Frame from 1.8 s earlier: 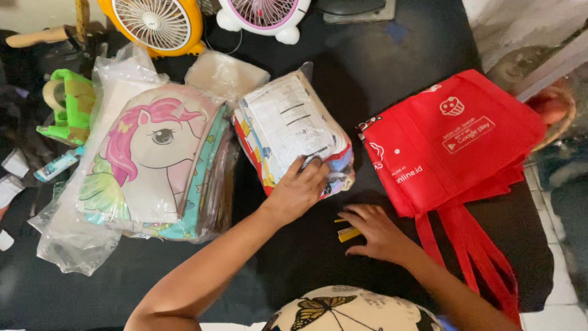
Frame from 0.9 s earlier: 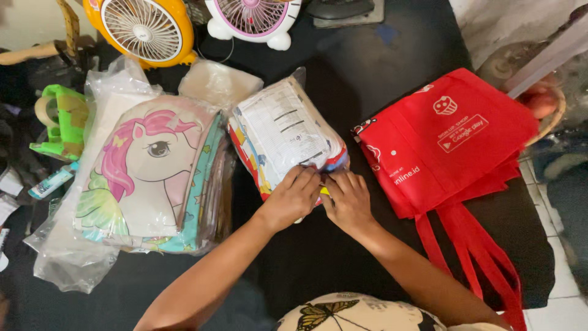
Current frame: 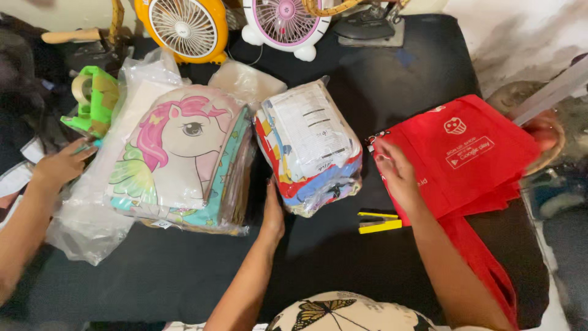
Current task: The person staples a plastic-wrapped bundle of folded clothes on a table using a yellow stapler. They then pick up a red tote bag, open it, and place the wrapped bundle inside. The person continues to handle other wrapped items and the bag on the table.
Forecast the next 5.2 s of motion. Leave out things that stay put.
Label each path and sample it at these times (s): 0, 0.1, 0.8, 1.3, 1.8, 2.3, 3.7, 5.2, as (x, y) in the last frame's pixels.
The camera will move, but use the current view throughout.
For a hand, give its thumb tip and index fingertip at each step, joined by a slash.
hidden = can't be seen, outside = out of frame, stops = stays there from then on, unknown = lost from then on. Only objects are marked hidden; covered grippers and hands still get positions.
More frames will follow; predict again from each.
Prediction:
wrapped clothes bundle with paper receipt: (308, 147) (310, 147) (322, 198) (326, 179) (313, 178) (305, 183) (307, 187) (306, 179)
yellow stapler: (379, 222) (379, 222) (379, 222) (379, 222) (379, 222) (400, 261) (403, 259) (379, 254)
left hand: (270, 183)/(277, 172) (270, 183)/(283, 170) (271, 236)/(271, 219) (281, 177)/(271, 154) (335, 195)/(324, 164) (353, 238)/(353, 235) (348, 243)/(351, 233) (342, 230)/(346, 225)
right hand: (378, 162)/(379, 144) (364, 151)/(360, 135) (382, 159)/(368, 155) (357, 243)/(361, 211) (366, 231)/(375, 211) (390, 229)/(396, 228) (347, 240)/(351, 235) (373, 266)/(372, 236)

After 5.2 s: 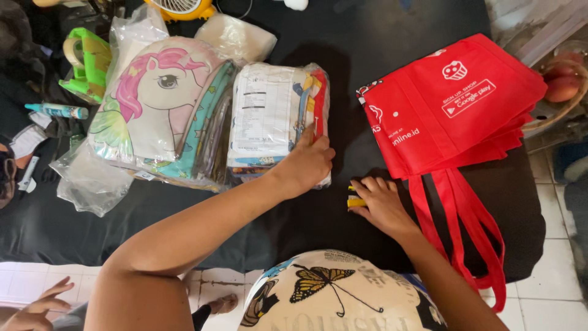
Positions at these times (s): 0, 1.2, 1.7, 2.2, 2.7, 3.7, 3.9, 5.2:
wrapped clothes bundle with paper receipt: (278, 121) (277, 108) (258, 122) (258, 122) (258, 122) (298, 114) (298, 129) (330, 128)
yellow stapler: (356, 197) (340, 173) (342, 170) (438, 130) (445, 131) (405, 161) (410, 156) (425, 164)
red tote bag: (448, 106) (448, 106) (448, 106) (420, 108) (427, 98) (443, 117) stops
left hand: (316, 172)/(321, 168) (331, 156)/(334, 152) (339, 151)/(342, 143) (418, 102)/(409, 76) (411, 131)/(402, 109) (305, 163)/(268, 144) (335, 201)/(288, 182) (343, 174)/(336, 157)
right hand: (352, 210)/(352, 181) (321, 168)/(330, 154) (332, 176)/(332, 157) (423, 140)/(440, 118) (430, 138)/(448, 114) (400, 171)/(408, 144) (395, 162)/(408, 123) (361, 184)/(362, 178)

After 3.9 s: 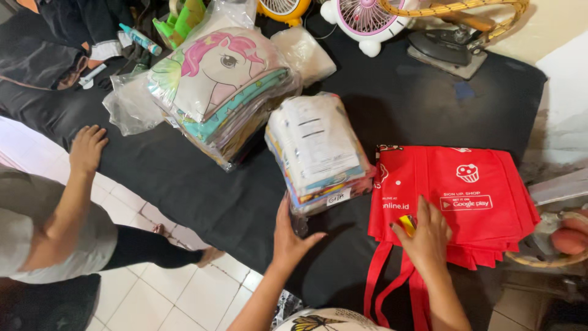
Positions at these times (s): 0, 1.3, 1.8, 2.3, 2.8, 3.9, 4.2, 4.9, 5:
wrapped clothes bundle with paper receipt: (318, 154) (346, 168) (348, 164) (349, 163) (336, 157) (325, 158) (326, 153) stops
yellow stapler: (407, 224) (418, 238) (418, 238) (418, 238) (418, 238) (418, 238) (416, 222) (314, 215) (313, 213)
left hand: (321, 233)/(287, 198) (337, 214)/(337, 197) (336, 217)/(329, 215) (334, 220)/(330, 214) (321, 211)/(317, 204) (299, 208)/(307, 199) (304, 205)/(308, 198) (308, 206)/(311, 199) (309, 206)/(310, 199)
right hand: (392, 222)/(419, 192) (349, 231)/(352, 226) (348, 225)/(349, 216) (344, 226)/(347, 215) (338, 217)/(336, 211) (364, 218)/(373, 206) (414, 230)/(426, 216) (313, 223)/(319, 191) (311, 220)/(317, 190)

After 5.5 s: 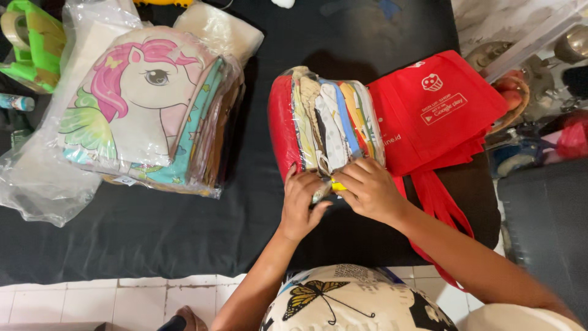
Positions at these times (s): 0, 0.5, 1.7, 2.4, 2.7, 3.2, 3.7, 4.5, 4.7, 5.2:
wrapped clothes bundle with paper receipt: (326, 127) (312, 131) (298, 139) (273, 137) (260, 104) (248, 117) stops
yellow stapler: (337, 186) (330, 187) (365, 116) (348, 67) stops
red tote bag: (432, 112) (432, 112) (432, 112) (421, 127) (414, 155) (335, 271) outside outside outside outside
left hand: (327, 197)/(319, 185) (320, 191)/(317, 188) (273, 193)/(267, 188) (286, 186)/(238, 190) (272, 138)/(231, 154) (301, 275)/(307, 264) outside outside outside outside
right hand: (338, 191)/(333, 176) (336, 189)/(329, 175) (349, 102)/(356, 96) (422, 167)/(410, 157) (440, 172)/(435, 161) (321, 291)/(318, 284) (307, 297)/(301, 290) (219, 285)/(216, 287) (195, 317)/(192, 316) outside

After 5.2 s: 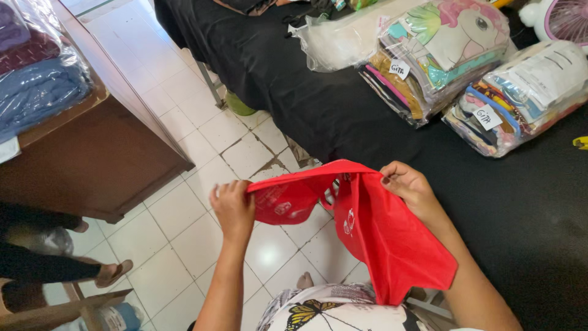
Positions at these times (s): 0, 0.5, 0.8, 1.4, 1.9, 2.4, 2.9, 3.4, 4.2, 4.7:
red tote bag: (358, 216) (362, 205) (370, 218) (310, 193) (270, 225) (311, 228) (322, 229) (314, 222) (258, 229) (278, 213)
left hand: (250, 190)/(249, 185) (343, 177)/(342, 178) (320, 231)/(291, 185) (228, 219)/(232, 207) (279, 245)/(284, 236) (241, 268)/(242, 267) (284, 227)/(289, 226) (294, 236)/(300, 228) (284, 217)/(287, 219) (283, 215)/(304, 209)
right hand: (385, 181)/(382, 180) (395, 202)/(394, 179) (456, 230)/(452, 214) (326, 207)/(317, 189) (328, 210)/(313, 214) (272, 221)/(272, 222) (317, 236)/(318, 232) (297, 209)/(295, 208) (283, 252)/(280, 238) (297, 252)/(292, 237)

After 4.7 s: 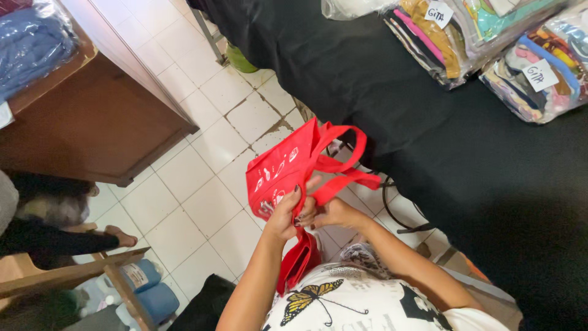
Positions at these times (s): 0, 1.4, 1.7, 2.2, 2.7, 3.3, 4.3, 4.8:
wrapped clothes bundle with paper receipt: (542, 69) (542, 69) (536, 63) (528, 88) (548, 216) (568, 235) stops
red tote bag: (292, 184) (339, 183) (365, 155) (372, 162) (379, 177) (371, 180) (359, 134) (329, 106)
wrapped clothes bundle with unicorn print: (469, 32) (469, 32) (469, 32) (469, 32) (469, 32) (469, 32) outside (474, 77)
left hand: (297, 187)/(320, 180) (324, 198)/(310, 184) (365, 163)/(359, 158) (350, 160)/(351, 153) (392, 186)/(386, 170) (364, 175)/(354, 165) (366, 109)/(364, 101) (364, 85)/(363, 84)
right hand: (311, 223)/(306, 208) (500, 162)/(519, 146) (492, 108)/(556, 107) (537, 140)/(544, 135) outside (487, 147)/(503, 131) (446, 109)/(445, 111) (509, 167)/(491, 160)

